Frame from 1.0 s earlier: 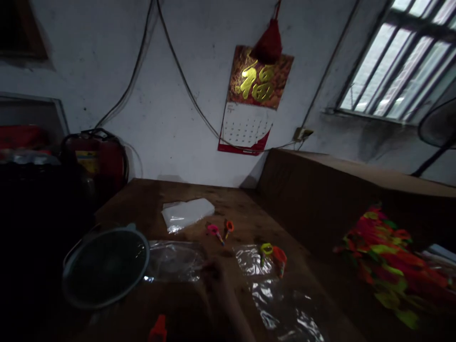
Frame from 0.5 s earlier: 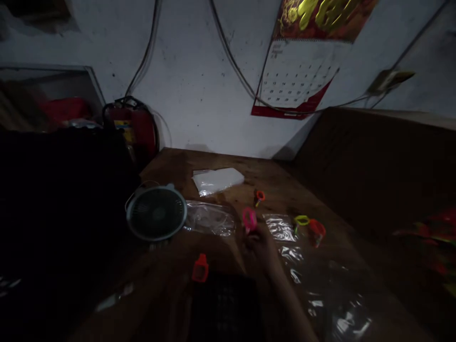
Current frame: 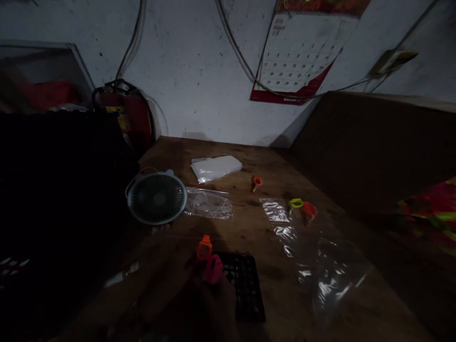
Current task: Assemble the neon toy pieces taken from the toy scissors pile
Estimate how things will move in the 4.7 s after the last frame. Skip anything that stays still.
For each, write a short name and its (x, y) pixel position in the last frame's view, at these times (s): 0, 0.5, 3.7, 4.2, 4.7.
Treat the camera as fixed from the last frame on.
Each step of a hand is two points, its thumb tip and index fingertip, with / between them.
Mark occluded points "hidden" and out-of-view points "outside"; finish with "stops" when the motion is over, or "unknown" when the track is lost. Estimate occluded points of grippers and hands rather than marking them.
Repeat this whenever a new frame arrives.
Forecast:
pink toy watch on a stick: (213, 270) (202, 275) (208, 272) stops
orange toy watch on a stick: (257, 182) (257, 182) (214, 248) (219, 249) (219, 249)
pink toy watch on a stick: hidden hidden (369, 243) (304, 254) (233, 266)
right hand: (197, 275)/(200, 273) (193, 280)/(189, 276) (200, 248)/(194, 251) unknown

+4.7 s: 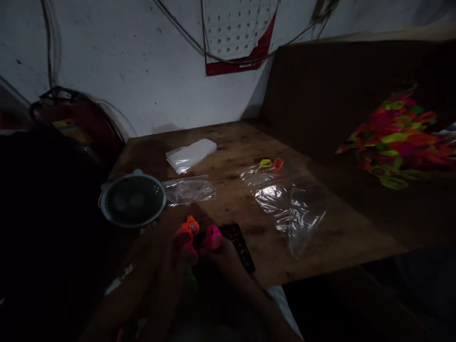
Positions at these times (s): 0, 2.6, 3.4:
pink toy watch on a stick: (213, 237) (199, 240) (199, 240)
yellow toy watch on a stick: (265, 164) (214, 254) (212, 268)
left hand: (187, 242)/(180, 229) (188, 241)/(188, 234) (209, 264)/(207, 249)
right hand: (203, 252)/(204, 247) (204, 264)/(197, 258) (217, 274)/(210, 267)

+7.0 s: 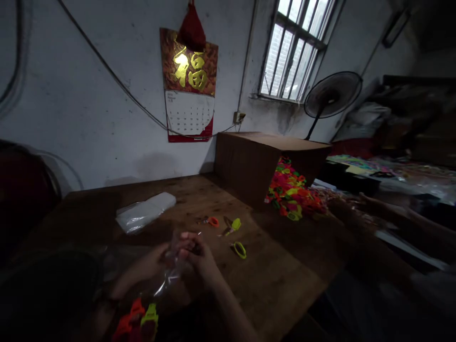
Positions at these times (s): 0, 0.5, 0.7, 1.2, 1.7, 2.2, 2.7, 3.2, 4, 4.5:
yellow toy watch on a stick: (239, 250) (239, 250) (239, 250) (234, 259) (177, 333) outside (152, 321) stops
yellow toy watch on a stick: (236, 225) (236, 225) (236, 225) (236, 225) (236, 225) (236, 225) (236, 225) (216, 224) outside outside
clear plastic bag: (171, 266) (154, 244) (149, 237) (137, 222) (115, 226) stops
right hand: (184, 251)/(185, 236) (227, 247)/(226, 245) (242, 252)/(238, 234) (249, 274)/(247, 273) outside outside (168, 329)/(168, 323) (216, 233)/(220, 227) outside unknown

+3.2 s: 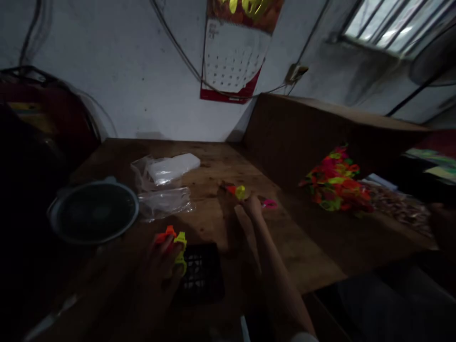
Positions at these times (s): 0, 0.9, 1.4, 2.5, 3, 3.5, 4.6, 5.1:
yellow toy watch on a stick: (241, 192) (189, 273) (182, 274) stops
pink toy watch on a stick: (269, 203) (269, 203) (269, 203) (208, 215) (187, 225) stops
pink toy watch on a stick: hidden hidden hidden (279, 196) (279, 196) (250, 185) (196, 241) (197, 244)
left hand: (177, 264)/(182, 244) (170, 252)/(180, 234) (180, 263)/(180, 236) (179, 238)/(183, 218) (178, 231)/(182, 212) (176, 234)/(186, 222) (171, 243)/(185, 242) (182, 241)/(194, 234)
right hand: (240, 200)/(245, 196) (171, 279)/(170, 281) unknown

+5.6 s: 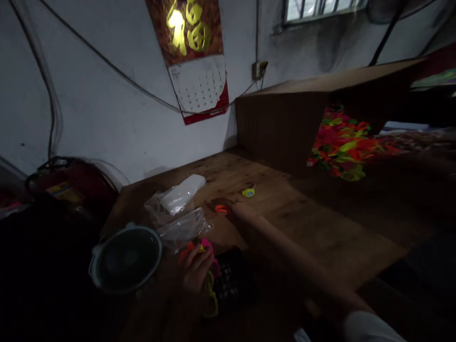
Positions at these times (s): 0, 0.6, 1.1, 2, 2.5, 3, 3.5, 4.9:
orange toy watch on a stick: (222, 209) (225, 278) (214, 291) (210, 290) stops
yellow toy watch on a stick: (248, 192) (248, 192) (248, 192) (244, 205) (234, 294) (223, 303) hidden (215, 320)
orange toy watch on a stick: hidden hidden hidden (273, 182) (273, 182) (273, 182) hidden (224, 290)
left hand: (208, 269)/(214, 254) (203, 289)/(210, 273) (202, 294)/(205, 273) (210, 291)/(212, 278) (205, 288)/(203, 261) (221, 296)/(222, 278) (214, 279)/(217, 266) unknown
right hand: (229, 210)/(225, 204) (215, 300)/(216, 295) (213, 302)/(204, 304) (252, 208)/(248, 202) (224, 310)/(220, 306) (227, 291)/(223, 293) unknown

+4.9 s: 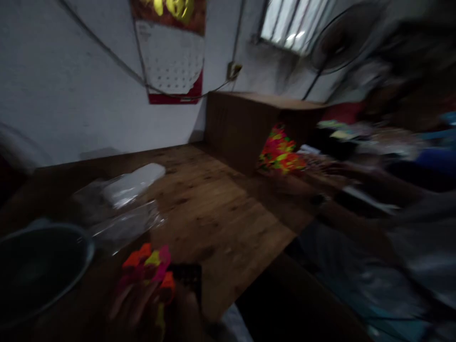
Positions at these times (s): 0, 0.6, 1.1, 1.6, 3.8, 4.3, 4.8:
orange toy watch on a stick: (167, 286) (159, 287) (154, 288) stops
orange toy watch on a stick: hidden (228, 188) (228, 186) (189, 229) (150, 259) stops
pink toy watch on a stick: hidden hidden hidden hidden (195, 194) (184, 220) (169, 245)

